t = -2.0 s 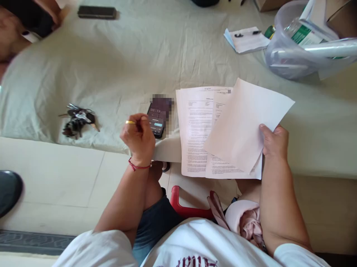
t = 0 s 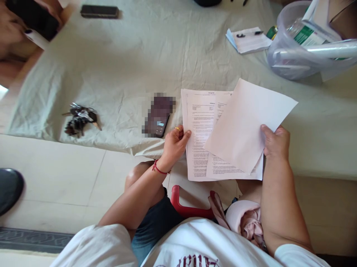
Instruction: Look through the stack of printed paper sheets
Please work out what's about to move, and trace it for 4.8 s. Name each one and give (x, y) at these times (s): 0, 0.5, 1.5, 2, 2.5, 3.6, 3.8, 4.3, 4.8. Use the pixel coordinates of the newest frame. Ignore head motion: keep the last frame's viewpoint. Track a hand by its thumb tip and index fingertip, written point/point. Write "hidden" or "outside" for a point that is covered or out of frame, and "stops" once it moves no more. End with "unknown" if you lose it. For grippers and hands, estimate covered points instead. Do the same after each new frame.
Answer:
left hand: (192, 129)/(189, 134) (192, 130)/(189, 135) (194, 129)/(189, 134) (194, 129)/(189, 135) (193, 128)/(189, 134) (186, 128)/(181, 138) stops

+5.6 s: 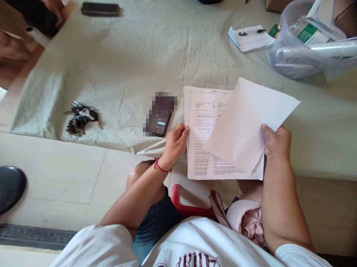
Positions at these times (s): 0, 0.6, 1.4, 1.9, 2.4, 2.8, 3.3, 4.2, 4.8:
blank white paper sheet: (250, 124) (250, 123) (271, 116) (254, 120) (245, 127) (248, 123) (245, 124) (241, 125) (242, 123)
right hand: (260, 125)/(265, 120) (260, 125)/(266, 120) (272, 122)/(274, 124) (264, 124)/(268, 120) (255, 124)/(259, 120) (258, 122)/(264, 118) (255, 122)/(261, 118) (251, 122)/(257, 118) (251, 122)/(257, 117)

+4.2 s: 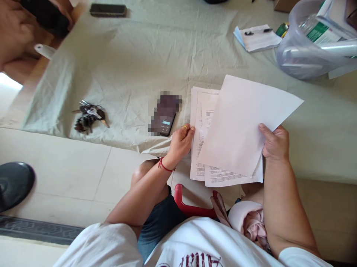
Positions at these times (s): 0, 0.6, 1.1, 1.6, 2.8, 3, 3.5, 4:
stack of printed paper sheets: (214, 136) (214, 137) (214, 136) (214, 136) (214, 136) (215, 135) (223, 138) (215, 137)
left hand: (194, 127)/(187, 137) (195, 127)/(187, 138) (194, 127)/(186, 137) (194, 127)/(186, 137) (194, 127)/(187, 137) (195, 126)/(190, 136) (209, 115)/(206, 124) (200, 118)/(200, 122)
right hand: (257, 123)/(263, 118) (257, 123)/(263, 118) (258, 122)/(264, 118) (258, 123)/(265, 117) (258, 122)/(264, 118) (258, 123)/(263, 118) (260, 126)/(267, 121) (254, 116)/(260, 108)

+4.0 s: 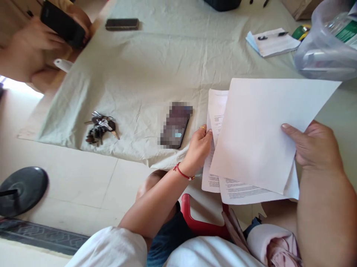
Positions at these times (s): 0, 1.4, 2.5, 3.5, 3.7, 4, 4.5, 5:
stack of printed paper sheets: (231, 150) (239, 144) (233, 142) (234, 147) (233, 143) (233, 143) (235, 136) (235, 136)
blank white paper sheet: (264, 132) hidden (285, 111) (275, 115) (277, 115) (274, 124) (280, 120) (296, 116)
left hand: (214, 129)/(215, 134) (219, 125)/(215, 126) (213, 123)/(202, 106) (225, 126)/(213, 133) (222, 122)/(208, 131) (223, 120)/(206, 131) (214, 120)/(206, 128) (214, 122)/(206, 125)

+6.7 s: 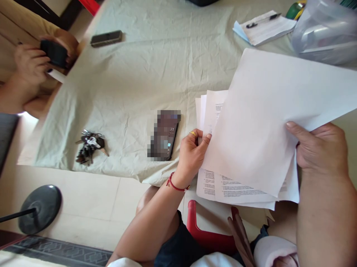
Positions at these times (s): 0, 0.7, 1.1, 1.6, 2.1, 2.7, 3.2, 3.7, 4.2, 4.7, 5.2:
blank white paper sheet: (268, 119) (268, 123) (268, 123) (270, 122) (273, 117) (279, 115) (282, 115) (270, 119) (265, 123) stops
left hand: (211, 133)/(203, 143) (210, 135)/(203, 143) (208, 133)/(202, 141) (209, 134)/(203, 141) (210, 134)/(204, 136) (208, 134)/(195, 122) (209, 137)/(209, 137) (208, 126)/(210, 141) (209, 130)/(208, 139) (210, 132)/(208, 138) (212, 131)/(208, 140)
right hand: (281, 125)/(293, 112) (281, 126)/(290, 114) (275, 131)/(285, 114) (280, 128)/(291, 116) (282, 126)/(297, 112) (286, 124)/(302, 120) (289, 124)/(302, 118) (280, 126)/(288, 117) (276, 127)/(282, 117) stops

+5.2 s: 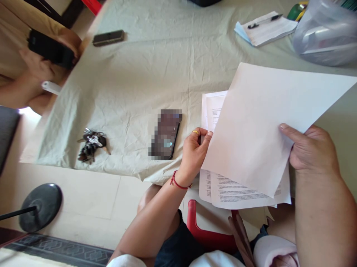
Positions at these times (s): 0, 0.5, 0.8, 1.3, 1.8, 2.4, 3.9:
blank white paper sheet: (264, 125) (264, 124) (261, 128) (263, 124) (273, 124) (261, 137) (255, 138)
left hand: (214, 131)/(209, 139) (215, 130)/(207, 137) (211, 130)/(205, 138) (208, 129)/(202, 135) (209, 131)/(204, 135) stops
right hand: (276, 127)/(280, 119) (276, 127)/(282, 119) (280, 126)/(289, 116) (285, 124)/(292, 116) (294, 121)/(303, 132) (284, 124)/(287, 115) (278, 125)/(283, 118)

